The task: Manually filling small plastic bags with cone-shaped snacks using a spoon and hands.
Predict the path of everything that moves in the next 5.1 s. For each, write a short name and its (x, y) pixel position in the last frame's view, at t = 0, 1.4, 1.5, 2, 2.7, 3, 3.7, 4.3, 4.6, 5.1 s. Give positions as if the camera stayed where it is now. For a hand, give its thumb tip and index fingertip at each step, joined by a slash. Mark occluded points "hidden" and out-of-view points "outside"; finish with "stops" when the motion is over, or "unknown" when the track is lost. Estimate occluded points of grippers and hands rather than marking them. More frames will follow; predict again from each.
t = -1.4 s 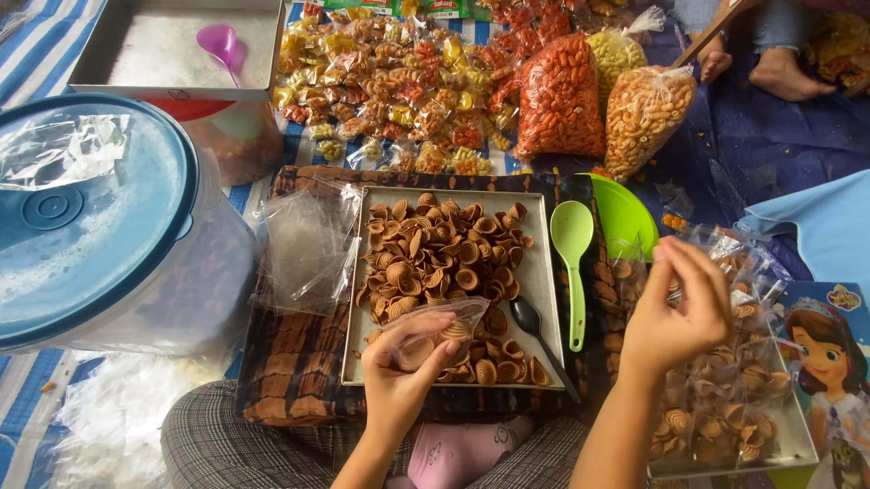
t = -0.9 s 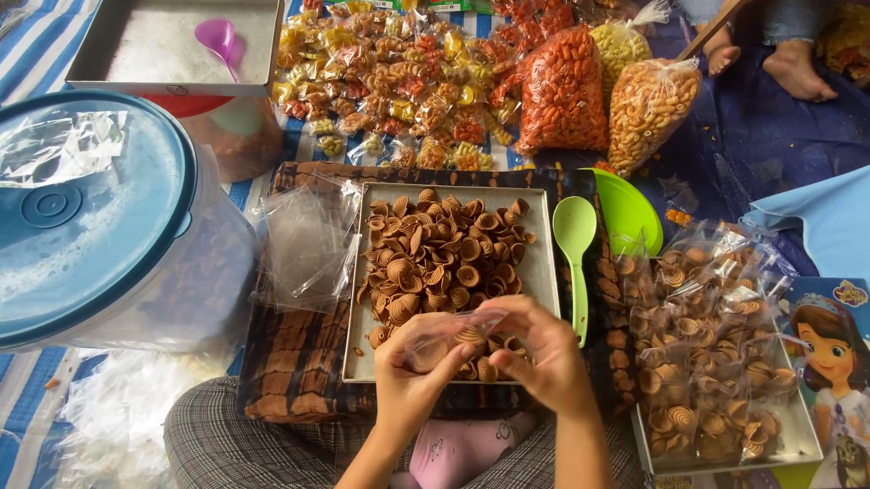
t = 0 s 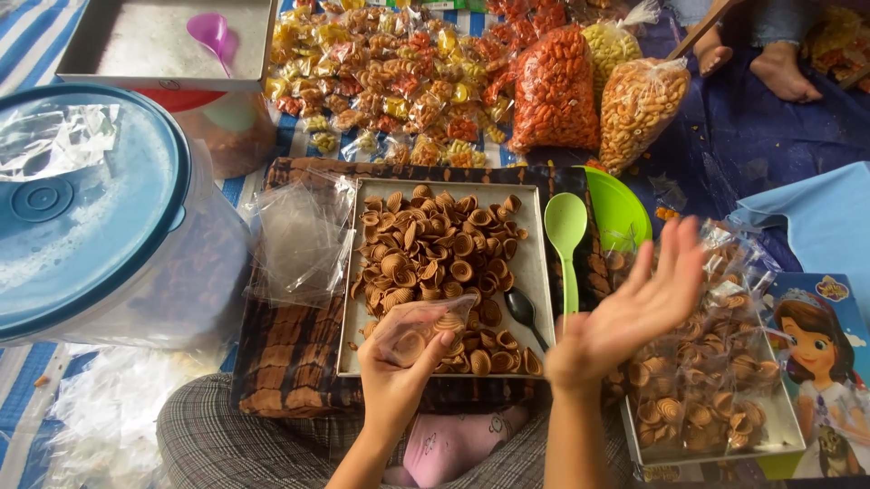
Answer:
small clear bag filled with cone snacks: (426, 330) (460, 339) (459, 340) (465, 343) (465, 345) (457, 341) (478, 290) (466, 298) (463, 307) (471, 321)
left hand: (453, 338)/(445, 321) (486, 372)/(477, 327) (484, 372)/(472, 332) (487, 376)/(482, 334) (492, 378)/(482, 327) (485, 366)/(478, 334) (505, 330)/(487, 287) (502, 326)/(491, 296) (484, 318)/(480, 310) (486, 318)/(484, 315)
right hand: (580, 314)/(695, 247) (480, 337)/(480, 321) (481, 337)/(484, 331) (486, 337)/(492, 340) (485, 338)/(490, 341) (478, 345)/(477, 335) (509, 284)/(508, 289) (493, 295)/(493, 296) (483, 302)/(482, 296) (485, 315)/(492, 314)

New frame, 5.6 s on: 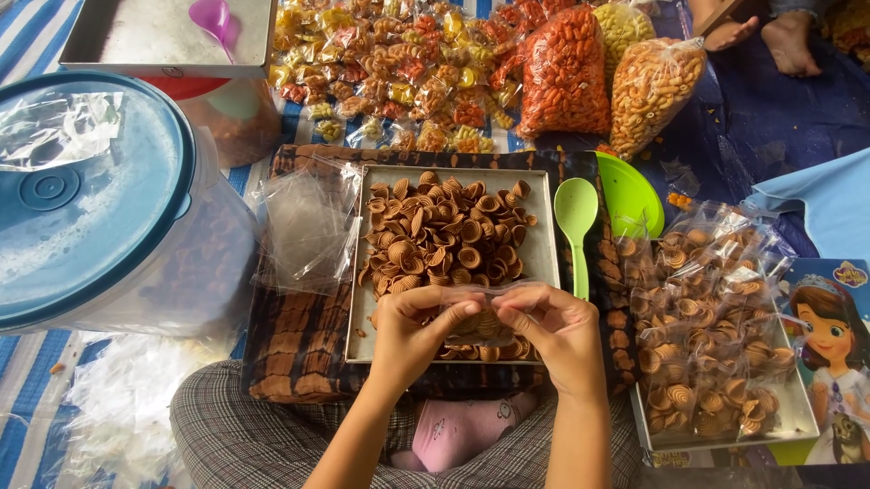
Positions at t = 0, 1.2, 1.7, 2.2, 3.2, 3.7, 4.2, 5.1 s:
small clear bag filled with cone snacks: (481, 314) (492, 269) (766, 283) (848, 410) (773, 386) stops
left hand: (482, 306)/(479, 298) (479, 267)/(478, 264) (316, 272)/(321, 266) (312, 318)/(308, 308) (303, 322)/(303, 312) (309, 321)/(307, 310) (328, 323)/(320, 310) (329, 325)/(323, 312)
right hand: (492, 308)/(500, 305) (511, 265)/(510, 267) (810, 299)/(818, 306) outside (838, 408)/(856, 396) (827, 404)/(848, 393) (610, 302)/(615, 280) (577, 291)/(571, 284)

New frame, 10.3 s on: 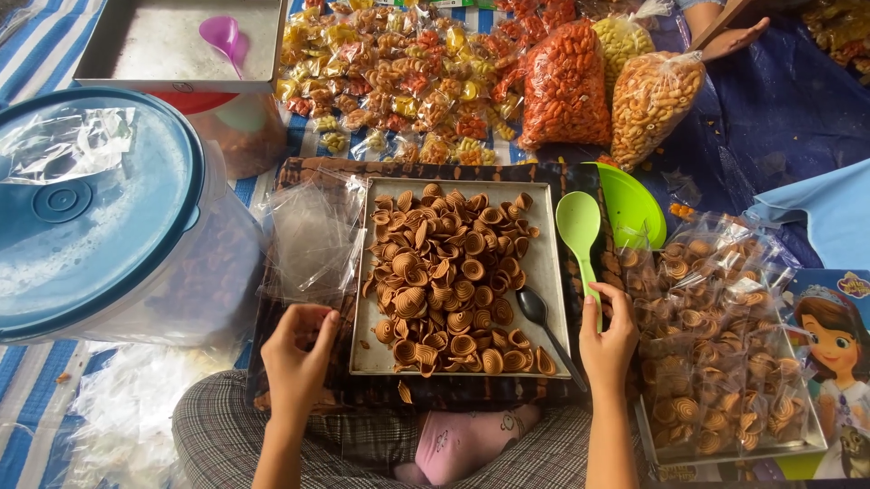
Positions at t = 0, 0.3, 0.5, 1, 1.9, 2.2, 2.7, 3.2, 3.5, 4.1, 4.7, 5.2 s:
small clear plastic bag: hidden hidden hidden (329, 215) (313, 144) (295, 164) (427, 244) (461, 277) (451, 318) (460, 334) (455, 363) (458, 374)
empty clear plastic bag: hidden hidden hidden hidden (336, 180) (363, 183) stops
left hand: (335, 318)/(330, 314) (320, 242)/(314, 212) (326, 200)/(318, 165) (341, 188)/(340, 178) (260, 131)/(266, 119) (302, 168)/(273, 139) (428, 275)/(398, 196) (451, 309)/(459, 309) (433, 342)/(444, 331) (433, 348)/(437, 337) (438, 358)/(436, 376) (436, 354)/(433, 380)
right hand: (589, 300)/(591, 287) (588, 298)/(591, 287) (588, 297)/(591, 287) (587, 297)/(590, 287) (585, 302)/(588, 289) (586, 295)/(592, 285) (480, 294)/(522, 226) (468, 298)/(524, 246) (456, 335)/(469, 301) (471, 359)/(467, 346) (474, 399)/(465, 384) (479, 411)/(472, 392)

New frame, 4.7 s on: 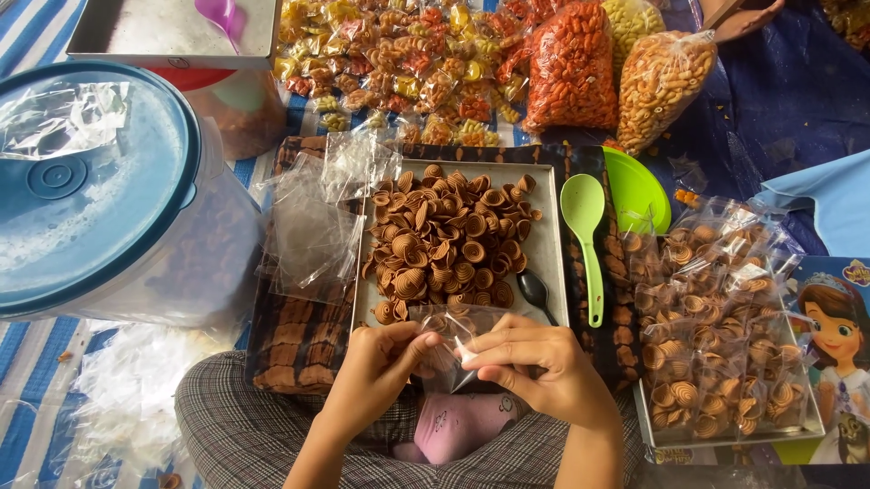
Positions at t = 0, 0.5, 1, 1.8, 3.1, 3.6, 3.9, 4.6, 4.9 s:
small clear plastic bag: (455, 345) (458, 356) (466, 355) (465, 370) (463, 371) (460, 376) (438, 338) (388, 274) (402, 280)
black plastic spoon: (546, 312) (546, 312) (546, 312) (546, 312) (546, 312) (546, 312) (546, 312) (545, 290) (549, 292)
left hand: (439, 340)/(436, 358) (437, 336)/(434, 361) (431, 330)/(440, 360) (445, 393)/(477, 311) (444, 375)/(465, 323) (435, 379)/(465, 323) (416, 344)/(419, 300) (390, 309)/(371, 245) (398, 314)/(384, 251)
right hand: (474, 380)/(465, 365) (480, 392)/(473, 374) (482, 443)/(458, 372) (460, 406)/(446, 397) (503, 398)/(454, 369) (471, 406)/(457, 348) (564, 328)/(552, 324) (585, 331)/(566, 312) (562, 300)/(544, 287)

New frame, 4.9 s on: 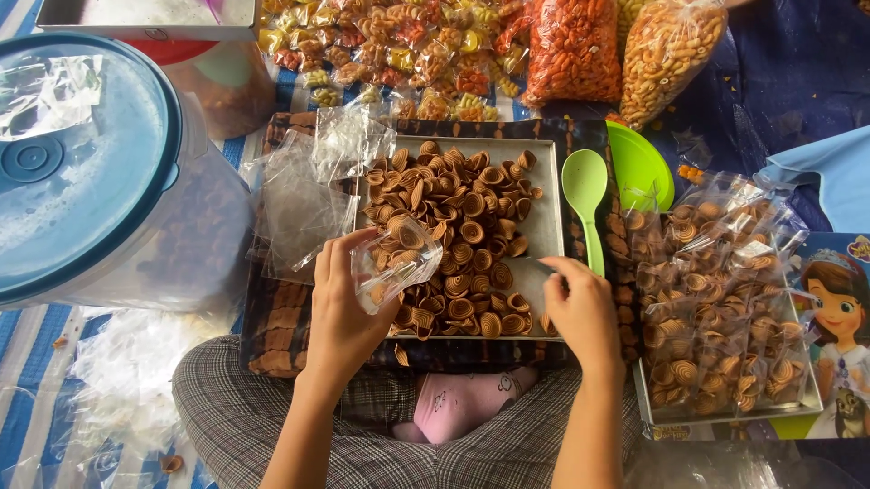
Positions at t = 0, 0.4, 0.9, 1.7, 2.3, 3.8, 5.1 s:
small clear plastic bag: (396, 261) (403, 263) (427, 262) (450, 273) (471, 280) (407, 257) (436, 262)
black plastic spoon: (548, 272) (530, 267) (546, 259) (509, 266) (511, 277) (538, 245) (594, 236)
left hand: (392, 297)/(376, 231) (395, 300)/(384, 231) (411, 300)/(405, 228) (441, 296)/(406, 212) (429, 290)/(439, 218) (426, 309)/(394, 235) (451, 303)/(426, 252)
right hand: (561, 279)/(542, 266) (539, 277)/(531, 268) (566, 273)/(556, 263) (527, 281)/(524, 261) (537, 286)/(539, 283) (578, 243)/(570, 242) (653, 229)/(649, 230)

